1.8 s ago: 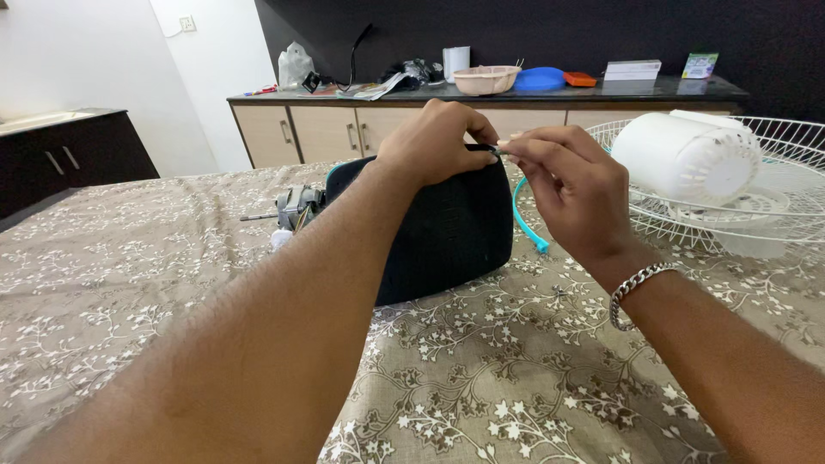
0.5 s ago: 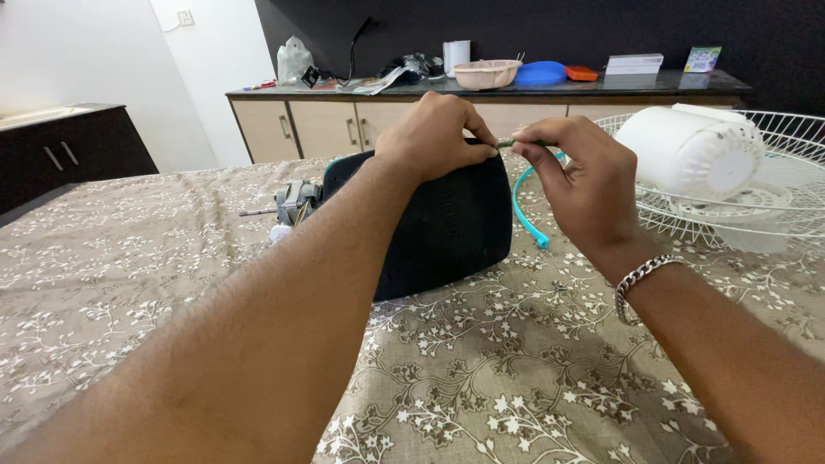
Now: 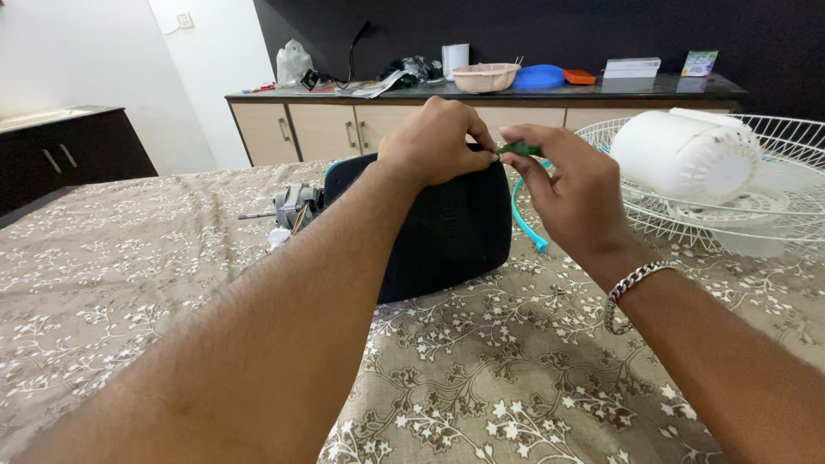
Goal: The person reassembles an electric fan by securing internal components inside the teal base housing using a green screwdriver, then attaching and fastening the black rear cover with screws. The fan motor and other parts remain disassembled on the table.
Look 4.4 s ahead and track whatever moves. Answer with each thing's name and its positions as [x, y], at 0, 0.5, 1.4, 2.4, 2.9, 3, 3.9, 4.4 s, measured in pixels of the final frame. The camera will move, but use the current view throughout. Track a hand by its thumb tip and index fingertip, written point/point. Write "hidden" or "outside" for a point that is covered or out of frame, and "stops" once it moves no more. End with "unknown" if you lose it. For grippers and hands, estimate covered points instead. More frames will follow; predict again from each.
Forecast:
teal fan base with black cover: [436, 222] [436, 224] [441, 227] [435, 224] [414, 187] [407, 178] stops
green screwdriver: [521, 150] [586, 128] [580, 269] [486, 279] [418, 272] [405, 271] [422, 262] [427, 269]
small silver screw: [496, 153] [491, 154] [500, 152] [509, 154] [457, 103] [445, 92] [441, 92] [433, 89]
left hand: [486, 161]/[488, 147] [496, 174]/[500, 143] [504, 171]/[505, 144] [385, 264]/[363, 249] [370, 231]/[367, 234] [366, 228]/[366, 230] [377, 234]/[375, 231] [372, 230]/[373, 230]
right hand: [508, 155]/[509, 131] [556, 114]/[556, 142] [566, 297]/[570, 294] [455, 256]/[447, 255] [386, 281]/[387, 284] [382, 278]/[377, 281] [403, 269]/[393, 272] [398, 269]/[394, 264]

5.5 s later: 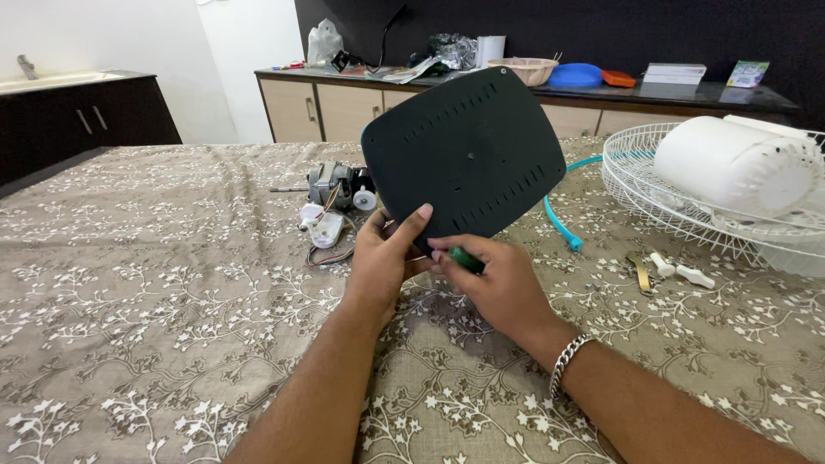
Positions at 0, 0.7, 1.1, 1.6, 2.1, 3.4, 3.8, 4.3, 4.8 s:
teal fan base with black cover: [463, 156] [459, 151] [456, 150] [436, 148] [436, 148] [445, 153] stops
green screwdriver: [465, 260] [468, 254] [517, 240] [495, 220] [493, 219] [484, 220] [463, 230] [459, 231] [447, 241]
small silver screw: [503, 71] [496, 63] [486, 60] [451, 55] [451, 54] [466, 61] [471, 63] stops
left hand: [422, 209]/[415, 210] [420, 204]/[413, 209] [420, 207]/[420, 205] [406, 200]/[407, 197] [409, 200]/[410, 200] [416, 204]/[413, 203] [419, 203]/[412, 195] [417, 205]/[412, 194] [416, 210]/[411, 195]
right hand: [439, 259]/[433, 243] [440, 255]/[441, 239] [498, 215]/[475, 220] [488, 217]/[472, 216] [477, 225]/[476, 215] [456, 231]/[466, 205] [444, 245]/[459, 185] [458, 239]/[450, 195] [460, 237]/[446, 205]

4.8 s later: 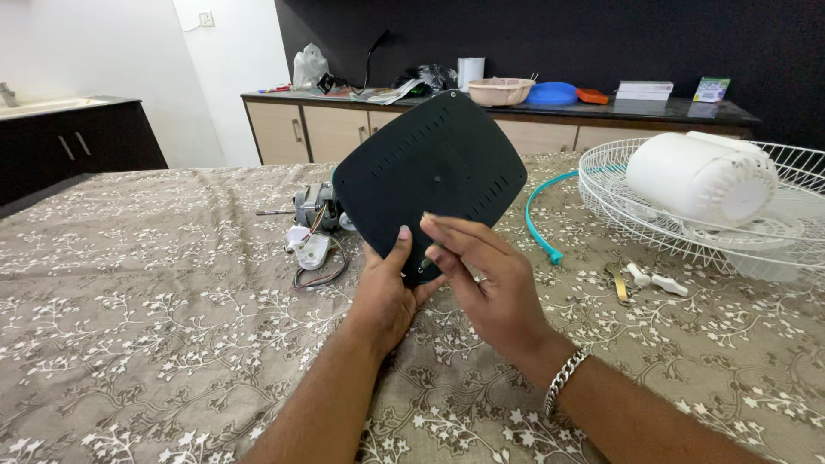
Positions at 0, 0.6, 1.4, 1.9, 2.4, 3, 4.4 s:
right hand: [441, 257]/[426, 227] [427, 268]/[422, 229] [436, 261]/[421, 231] [435, 261]/[420, 231] [435, 262]/[421, 230] [422, 278]/[405, 249] [424, 283]/[403, 254]

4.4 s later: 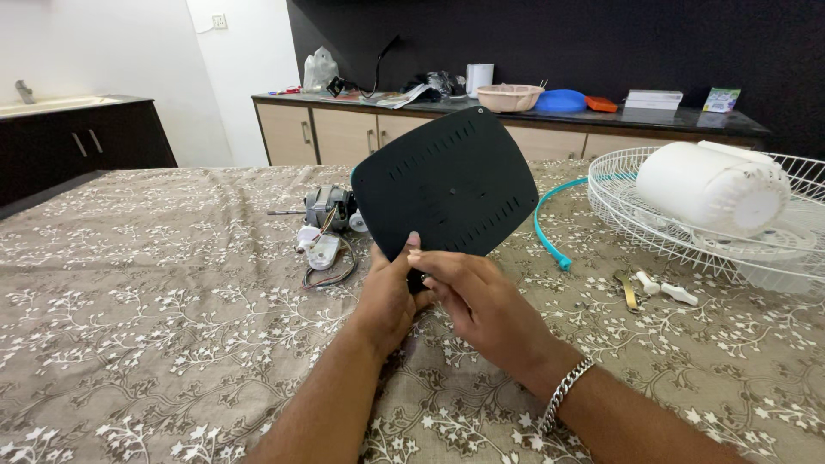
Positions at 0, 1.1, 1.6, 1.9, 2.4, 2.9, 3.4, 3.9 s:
teal fan base with black cover: [445, 191] [452, 213] [448, 232] [446, 232] [449, 231] [440, 217] [454, 192] [416, 197]
green screwdriver: hidden [476, 253] [593, 263] [586, 281] [573, 285] [541, 243] stops
small silver screw: [480, 110] [510, 140] [525, 176] [523, 173] [528, 172] [516, 162] [534, 147] [479, 123]
small silver screw: hidden [408, 288] [383, 292] [382, 291] [382, 275] [382, 258] [382, 241] [361, 269]
left hand: [410, 237]/[404, 229] [406, 243]/[403, 232] [396, 253]/[383, 234] [395, 252]/[390, 242] [412, 259]/[394, 245] [394, 243]/[383, 241] [455, 240]/[429, 222] [451, 234]/[424, 235]
right hand: [436, 288]/[417, 259] [460, 266]/[452, 256] [575, 299]/[577, 287] [586, 317]/[577, 308] [576, 312]/[571, 305] [529, 253]/[521, 252] [535, 241]/[529, 239] [528, 247]/[523, 243]

